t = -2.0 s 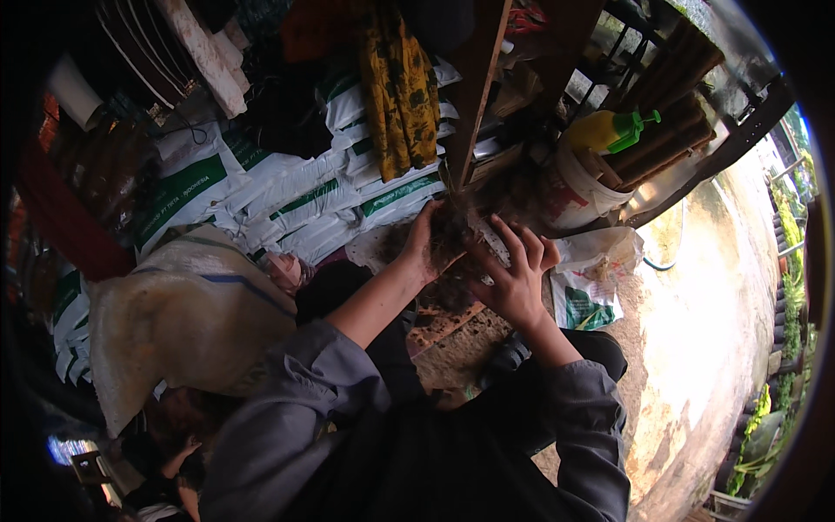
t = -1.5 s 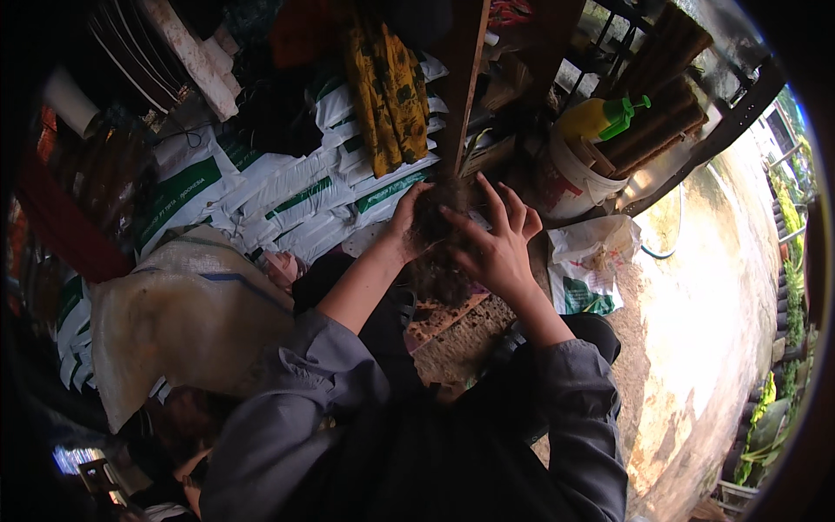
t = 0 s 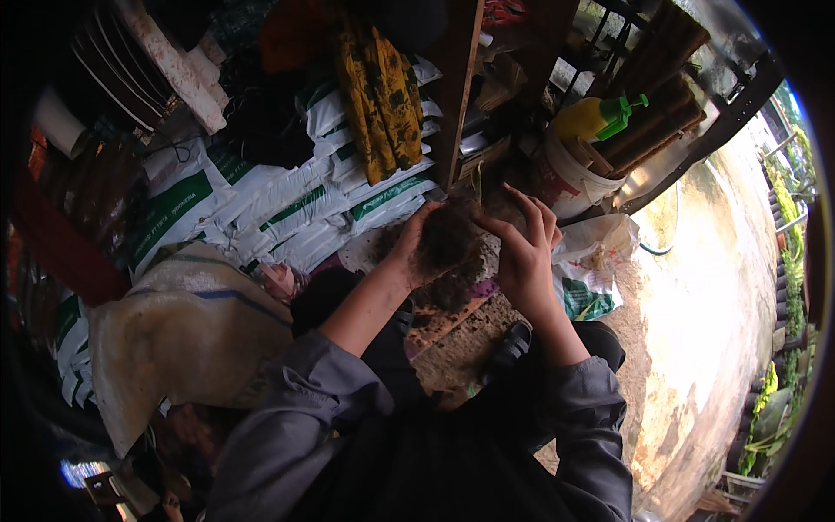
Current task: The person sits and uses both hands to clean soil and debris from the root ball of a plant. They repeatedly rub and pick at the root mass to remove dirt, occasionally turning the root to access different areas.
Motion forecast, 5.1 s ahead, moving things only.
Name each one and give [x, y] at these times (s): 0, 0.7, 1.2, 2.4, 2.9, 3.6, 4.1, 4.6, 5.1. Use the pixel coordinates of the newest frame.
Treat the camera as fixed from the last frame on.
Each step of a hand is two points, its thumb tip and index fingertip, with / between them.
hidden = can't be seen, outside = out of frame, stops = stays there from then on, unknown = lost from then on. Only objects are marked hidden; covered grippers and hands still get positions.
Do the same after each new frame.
plant with brown fibrous root ball: [446, 236] [439, 216] [460, 224] [467, 262] [477, 259] [487, 248] [498, 257] [497, 251] [491, 254]
left hand: [434, 202]/[468, 206] [403, 195]/[451, 188] [466, 223]/[459, 204] [446, 230]/[472, 237] [463, 228]/[478, 228] [477, 228]/[485, 228] [486, 233]/[488, 229] [482, 233]/[478, 221] [472, 231]/[479, 223]
right hand: [495, 250]/[479, 223] [479, 252]/[456, 226] [497, 202]/[497, 197] [466, 280]/[478, 257] [482, 269]/[496, 248] [495, 287]/[487, 262] [493, 283]/[487, 266] [491, 277]/[498, 257] [483, 280]/[488, 263]

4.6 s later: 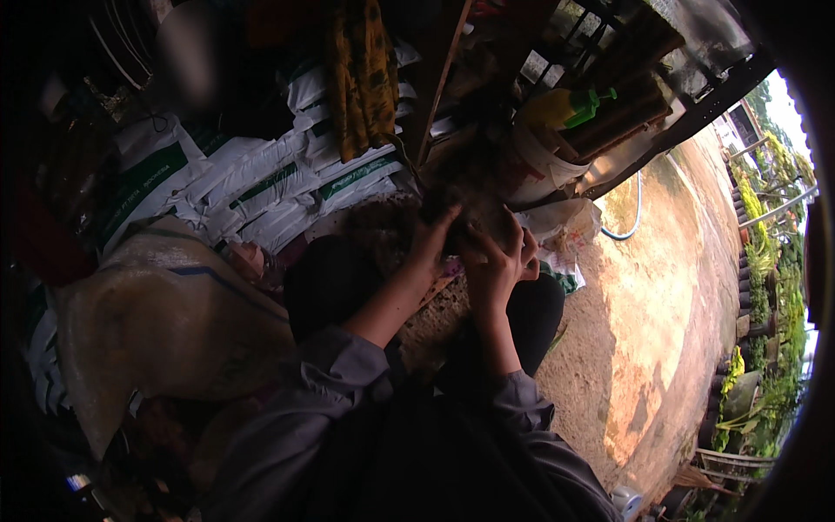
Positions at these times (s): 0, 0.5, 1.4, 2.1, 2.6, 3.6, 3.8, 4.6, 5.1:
plant with brown fibrous root ball: [472, 222] [466, 225] [445, 217] [444, 224] [437, 228] [449, 168] [447, 167] [437, 161] [444, 160]
left hand: [458, 204]/[453, 194] [448, 202]/[454, 197] [420, 191]/[449, 185] [422, 196]/[460, 195] [430, 201]/[442, 204] [454, 145]/[457, 155] [446, 139]/[453, 149] [432, 131]/[437, 145] [436, 130]/[445, 142]
right hand: [467, 246]/[474, 226] [459, 250]/[464, 233] [453, 247]/[458, 227] [449, 274]/[467, 242] [513, 272]/[528, 252] [420, 295]/[426, 285] [416, 278]/[423, 262] [414, 262]/[419, 254] [416, 276]/[424, 264]

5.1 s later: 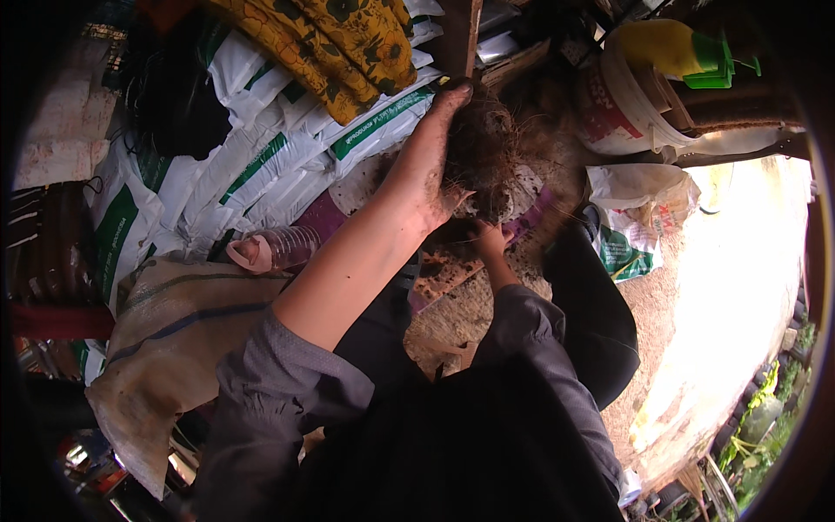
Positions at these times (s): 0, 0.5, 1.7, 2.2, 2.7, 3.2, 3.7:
right hand: [465, 234]/[476, 218] [470, 238]/[471, 222] [477, 248]/[487, 230] [472, 235]/[479, 214] [476, 231]/[481, 220] [481, 226]/[488, 216] [486, 209]/[490, 206]

